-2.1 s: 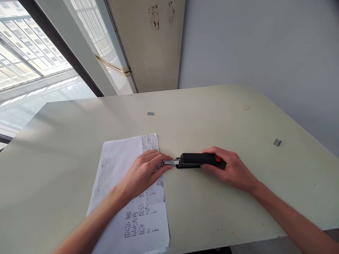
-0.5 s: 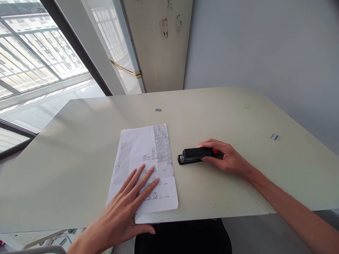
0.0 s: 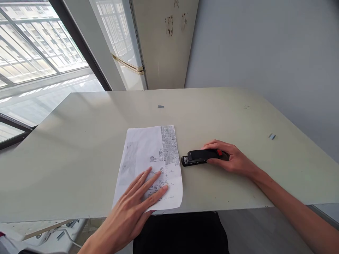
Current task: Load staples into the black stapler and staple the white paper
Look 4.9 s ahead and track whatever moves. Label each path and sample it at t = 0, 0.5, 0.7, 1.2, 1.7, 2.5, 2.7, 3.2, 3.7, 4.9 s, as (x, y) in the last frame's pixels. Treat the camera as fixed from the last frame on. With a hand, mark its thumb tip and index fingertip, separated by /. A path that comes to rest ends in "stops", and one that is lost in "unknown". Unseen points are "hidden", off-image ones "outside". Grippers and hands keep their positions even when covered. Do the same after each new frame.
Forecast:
black stapler with orange button: (203, 157) (201, 158) (202, 159) (195, 161) (193, 161) (190, 163) (220, 157) (194, 161) (202, 161) (204, 157)
white printed paper: (150, 167) (154, 171) (155, 173) (160, 171) (161, 171) (160, 171) (160, 171) (160, 171) (141, 171) (140, 168)
left hand: (165, 199)/(185, 184) (187, 221)/(196, 182) (192, 198)/(203, 170) (201, 189)/(211, 165) (202, 190)/(210, 165) (202, 189)/(213, 162) (202, 189)/(213, 163) (200, 187)/(208, 165) (175, 176)/(185, 152) (161, 149)/(165, 132)
right hand: (225, 156)/(220, 150) (223, 156)/(217, 148) (219, 135)/(212, 136) (198, 134)/(195, 137) (196, 137)/(193, 136) (199, 140)/(194, 135) (199, 142)/(193, 134) (203, 136)/(196, 131) (226, 157)/(219, 149) (229, 157)/(225, 152)

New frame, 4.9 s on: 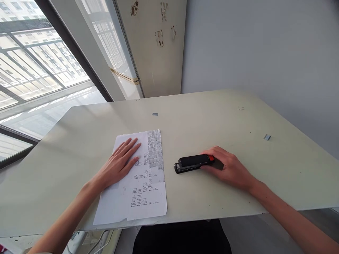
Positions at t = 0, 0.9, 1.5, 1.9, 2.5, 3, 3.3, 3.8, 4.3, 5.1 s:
black stapler with orange button: (197, 162) (197, 163) (198, 162) (196, 161) (240, 154) (257, 150) (244, 148) (176, 143) (169, 138) (169, 138)
white printed paper: (135, 176) (135, 176) (136, 173) (136, 172) (158, 168) (227, 147) (226, 152) stops
left hand: (155, 156)/(159, 139) (164, 193)/(171, 168) (181, 172)/(178, 143) (166, 163)/(167, 141) (165, 171)/(168, 145) (236, 150)/(231, 131) (214, 141)/(216, 128) (166, 132)/(170, 134) (163, 129)/(167, 130) (153, 126)/(157, 126)
right hand: (221, 162)/(217, 156) (222, 162)/(219, 156) (222, 161)/(219, 154) (222, 159)/(218, 154) (271, 158)/(264, 151) (291, 155)/(285, 149) (275, 152)/(271, 147) (197, 140)/(198, 136) (187, 135)/(189, 131) (193, 127)/(189, 133)

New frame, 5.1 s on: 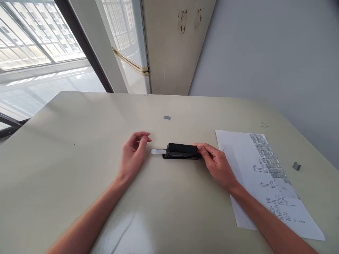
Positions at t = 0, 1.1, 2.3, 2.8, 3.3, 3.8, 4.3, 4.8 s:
black stapler with orange button: (183, 151) (174, 169) (183, 154) (166, 126) (162, 115) stops
white printed paper: (261, 180) (261, 180) (261, 180) (261, 180) (261, 180) (261, 180) (261, 180) (243, 164)
silver strip of staples: (157, 152) (147, 158) hidden (132, 153) (145, 153) (221, 160) (302, 166) (302, 166)
left hand: (165, 133)/(168, 133) (169, 140)/(178, 138) (190, 162)/(194, 141) (163, 135)/(168, 132) (160, 135)/(178, 133) (164, 131)/(175, 130) (161, 132)/(169, 129) (159, 133)/(168, 131)
right hand: (217, 143)/(208, 147) (208, 174)/(196, 179) (222, 161)/(214, 158) (188, 126)/(191, 119) (167, 153)/(165, 147) (297, 155)/(290, 155) (317, 176)/(309, 169) (276, 180)/(278, 161)

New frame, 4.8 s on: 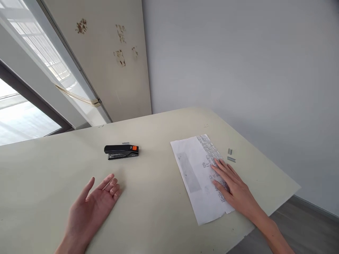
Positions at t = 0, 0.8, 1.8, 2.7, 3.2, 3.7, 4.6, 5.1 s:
black stapler with orange button: (122, 151) (122, 151) (122, 151) (133, 171) (180, 198) (188, 191) stops
white printed paper: (201, 176) (142, 231) (118, 240) (116, 247) stops
left hand: (116, 177)/(127, 171) (139, 187)/(145, 184) (133, 182)/(136, 175) (154, 168)/(154, 160) (186, 201)/(184, 175) (155, 194)/(155, 171) stops
right hand: (232, 178)/(229, 161) (193, 214)/(185, 191) (179, 232)/(171, 207) (193, 211)/(190, 189) (205, 197)/(200, 186) (209, 189)/(205, 179) (207, 189)/(204, 178) (209, 186)/(204, 180)

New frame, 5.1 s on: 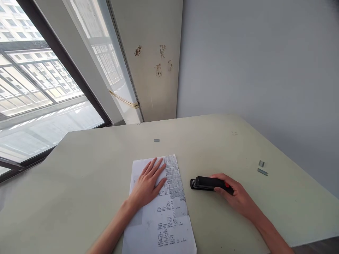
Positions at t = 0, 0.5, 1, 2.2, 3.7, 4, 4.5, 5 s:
right hand: (232, 182)/(227, 177) (233, 182)/(228, 177) (237, 179)/(228, 176) (237, 179)/(228, 177) (237, 177)/(228, 176) (243, 172)/(232, 171) (244, 172)/(234, 171) (245, 171)/(235, 170)

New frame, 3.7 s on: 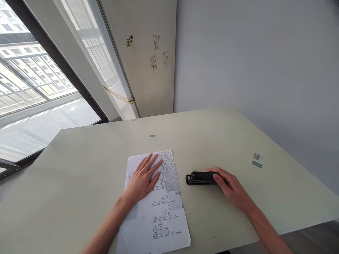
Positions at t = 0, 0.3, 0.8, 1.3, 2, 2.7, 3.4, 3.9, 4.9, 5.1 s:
silver strip of staples: (153, 135) (153, 135) (153, 135) (153, 135) (153, 135) (153, 135) (153, 134) (172, 163) (180, 175) (182, 175)
left hand: (177, 171)/(181, 157) (178, 171)/(182, 157) (178, 171)/(182, 156) (184, 177)/(189, 162) (211, 180)/(212, 171) (197, 177)/(197, 173) (171, 131)/(170, 131) (189, 163)/(191, 160) (199, 176)/(198, 174) (201, 176)/(198, 175)
right hand: (231, 171)/(223, 171) (237, 166)/(227, 166) (238, 166)/(228, 165) (239, 165)/(230, 165) (238, 166)/(229, 165) (230, 173)/(226, 170) stops

